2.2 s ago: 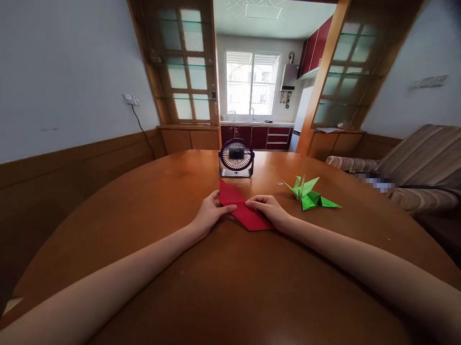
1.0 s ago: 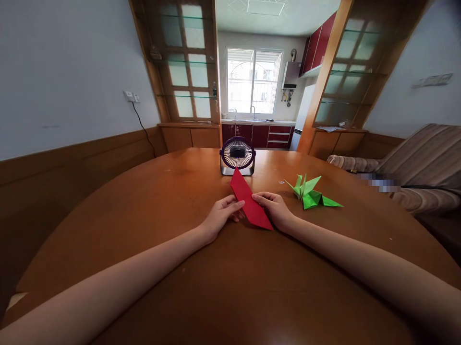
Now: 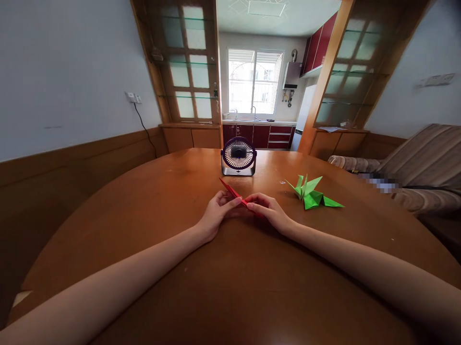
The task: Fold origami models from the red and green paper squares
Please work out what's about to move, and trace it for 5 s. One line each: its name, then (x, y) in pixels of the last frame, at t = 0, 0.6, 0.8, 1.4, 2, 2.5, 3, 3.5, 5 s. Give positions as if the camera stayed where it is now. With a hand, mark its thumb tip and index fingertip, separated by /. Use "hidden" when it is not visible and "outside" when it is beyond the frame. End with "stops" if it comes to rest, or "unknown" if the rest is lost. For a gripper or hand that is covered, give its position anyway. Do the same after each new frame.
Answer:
red origami paper: (240, 198) (246, 199) (245, 199) (250, 202) (249, 204) (247, 217) (248, 217) (245, 219) (249, 215)
left hand: (242, 199)/(236, 196) (247, 205)/(233, 188) (249, 209)/(238, 189) (248, 218)/(247, 195) (245, 218)/(244, 200) (239, 224)/(246, 217) (237, 223)/(243, 229) (252, 220)/(248, 217) (247, 214)/(251, 216)
right hand: (248, 205)/(245, 204) (254, 205)/(248, 199) (254, 206)/(250, 201) (255, 208)/(250, 202) (258, 208)/(252, 194) (256, 226)/(250, 206) (265, 228)/(258, 218) (263, 227)/(255, 227) (264, 230)/(262, 231)

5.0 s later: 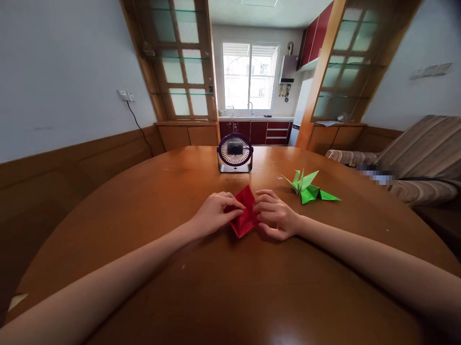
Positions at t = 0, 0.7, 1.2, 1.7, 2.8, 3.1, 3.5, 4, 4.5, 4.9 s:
red origami paper: (245, 212) (246, 215) (249, 210) (230, 191) (234, 191) (234, 188) (241, 192) (243, 196) (263, 189) (273, 186)
left hand: (243, 211)/(247, 212) (241, 203)/(246, 209) (246, 227)/(251, 230) (237, 208)/(236, 201) (226, 204)/(228, 203) (220, 202)/(225, 200) (219, 201)/(226, 198) (221, 192)/(224, 192) (244, 179)/(244, 173) (259, 185)/(259, 181)
right hand: (260, 226)/(258, 227) (265, 201)/(255, 201) (265, 199)/(251, 184) (264, 199)/(253, 186) (264, 197)/(257, 186) (265, 196)/(258, 185) (267, 193)/(261, 178) (271, 198)/(265, 184) (289, 199)/(284, 198) (292, 199)/(288, 196)

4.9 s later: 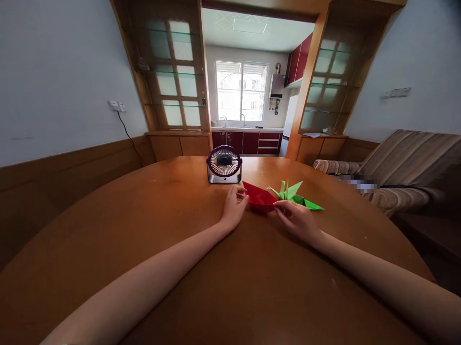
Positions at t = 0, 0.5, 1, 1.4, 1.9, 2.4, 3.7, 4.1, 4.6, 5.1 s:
red origami paper: (259, 197) (267, 195) (268, 194) (268, 195) (267, 195) (265, 195) (264, 196) stops
left hand: (246, 196)/(246, 193) (258, 211)/(265, 204) (258, 210)/(264, 202) (257, 210)/(262, 197) (259, 209)/(264, 200) (257, 205)/(258, 202) (252, 206)/(254, 195) (258, 207)/(255, 200) (258, 208)/(256, 198) (236, 174)/(240, 173)
right hand: (276, 210)/(273, 207) (277, 209)/(274, 208) (277, 209)/(274, 204) (301, 188)/(301, 180) (294, 183)/(293, 183) (282, 178)/(281, 180) (284, 175)/(282, 173) (283, 174)/(281, 171) (280, 174)/(278, 171) (261, 182)/(254, 181)

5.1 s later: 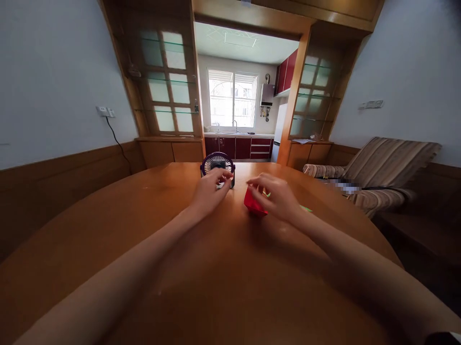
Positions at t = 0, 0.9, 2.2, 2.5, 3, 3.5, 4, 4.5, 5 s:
red origami paper: (254, 203) (254, 203) (215, 196) (218, 198) (228, 207) (229, 212) (216, 218) (214, 227) (215, 218)
left hand: (229, 182)/(232, 181) (205, 246)/(215, 237) (212, 199)/(210, 190) (218, 205)/(213, 191) (223, 214)/(225, 205) (227, 225)/(222, 195) (209, 203)/(213, 203) (219, 209)/(217, 211) (211, 203)/(209, 204)
right hand: (251, 189)/(245, 188) (231, 246)/(221, 238) (231, 213)/(224, 211) (230, 218)/(224, 214) (228, 215)/(228, 208) (235, 215)/(231, 212) (223, 225)/(226, 226) (223, 229)/(222, 229) (226, 215)/(232, 220)

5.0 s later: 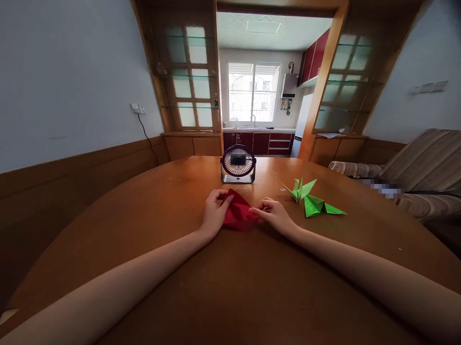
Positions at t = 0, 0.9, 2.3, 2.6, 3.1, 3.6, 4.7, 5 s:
red origami paper: (238, 212) (243, 212) (248, 200) (250, 199) (244, 210) (245, 205) (247, 193) (245, 187)
left hand: (234, 195)/(231, 196) (231, 193)/(234, 198) (240, 200)/(237, 186) (233, 206)/(236, 199) (229, 202)/(241, 195) (237, 216)/(242, 203) (220, 197)/(219, 187) (215, 187)/(215, 185)
right hand: (250, 209)/(256, 215) (259, 208)/(255, 198) (265, 198)/(264, 206) (271, 192)/(270, 199) (251, 224)/(243, 216) (258, 211)/(257, 212) (259, 207)/(259, 202) (266, 200)/(269, 199)

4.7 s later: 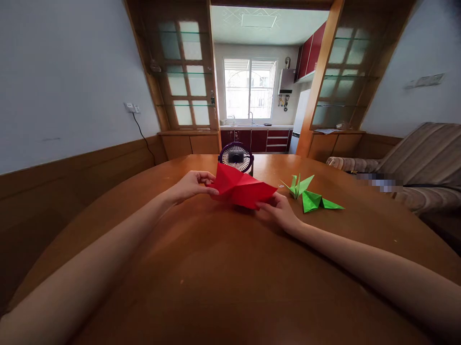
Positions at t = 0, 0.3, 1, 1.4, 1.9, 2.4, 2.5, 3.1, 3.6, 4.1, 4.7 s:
red origami paper: (242, 188) (240, 183) (231, 208) (222, 218) (224, 220) (204, 220) (196, 219) stops
light green paper crane: (297, 187) (297, 187) (297, 187) (297, 187) (297, 187) (297, 187) (296, 190) (247, 199) (243, 205) stops
left hand: (218, 194)/(216, 185) (213, 184)/(212, 182) (206, 188)/(200, 189) (209, 207)/(213, 185) (213, 198)/(204, 189) (195, 200)/(189, 194) (198, 199)/(192, 191) (247, 204)/(246, 197) (246, 208)/(244, 196) (245, 206)/(245, 200) (244, 204)/(243, 197)
right hand: (257, 204)/(257, 198) (264, 196)/(267, 196) (270, 198)/(271, 187) (261, 209)/(255, 186) (250, 226)/(246, 205) (282, 174)/(284, 170) (288, 176)/(294, 170) (254, 197)/(255, 194) (254, 203)/(254, 193) (255, 202)/(254, 203) (254, 205)/(255, 204)

